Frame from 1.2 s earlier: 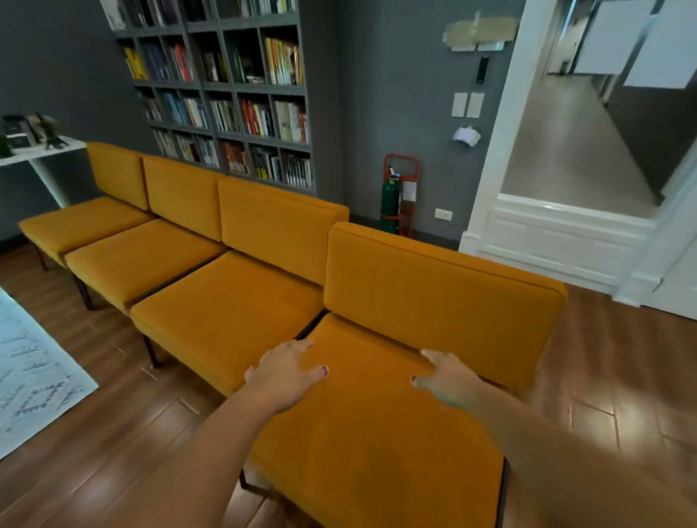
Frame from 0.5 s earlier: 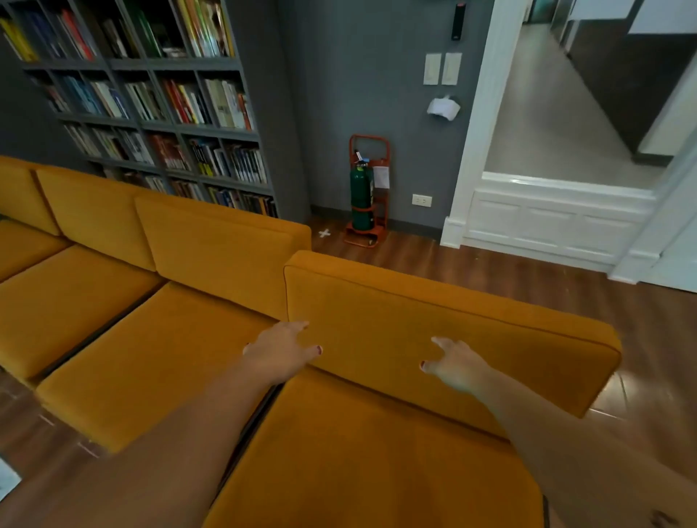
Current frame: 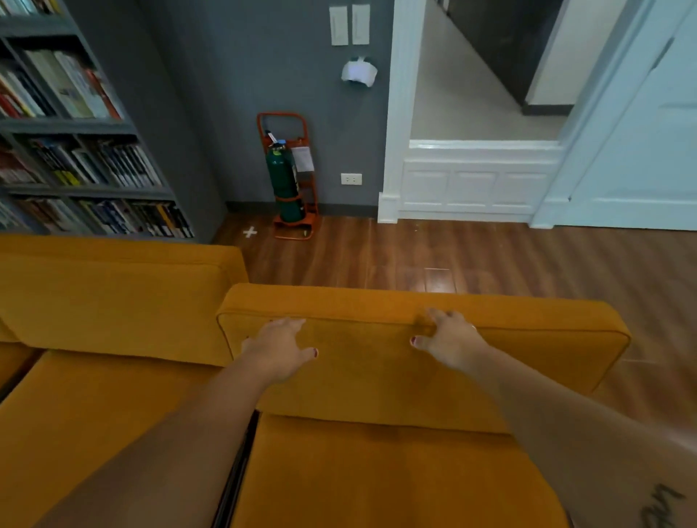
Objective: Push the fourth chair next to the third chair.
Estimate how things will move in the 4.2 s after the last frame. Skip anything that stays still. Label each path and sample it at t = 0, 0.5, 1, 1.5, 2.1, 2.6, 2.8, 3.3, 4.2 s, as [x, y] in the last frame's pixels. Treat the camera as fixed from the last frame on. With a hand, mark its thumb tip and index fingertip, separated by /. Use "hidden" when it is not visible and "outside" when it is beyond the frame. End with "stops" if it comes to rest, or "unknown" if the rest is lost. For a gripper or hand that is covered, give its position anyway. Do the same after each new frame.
mustard yellow upholstered chair: [397, 422] [396, 420] [400, 412] [400, 403] [396, 396] [396, 394] [393, 393] [394, 393] [388, 392]
left hand: [317, 346]/[302, 313] [306, 320]/[317, 277] [310, 311]/[322, 267] [313, 302]/[325, 259] [317, 295]/[327, 253] stops
right hand: [411, 335]/[429, 303] [397, 331]/[413, 280] [400, 320]/[415, 272] [402, 311]/[415, 264] [400, 303]/[416, 257] [399, 302]/[414, 256] [399, 301]/[414, 257] [389, 297]/[403, 258] [385, 295]/[408, 264]

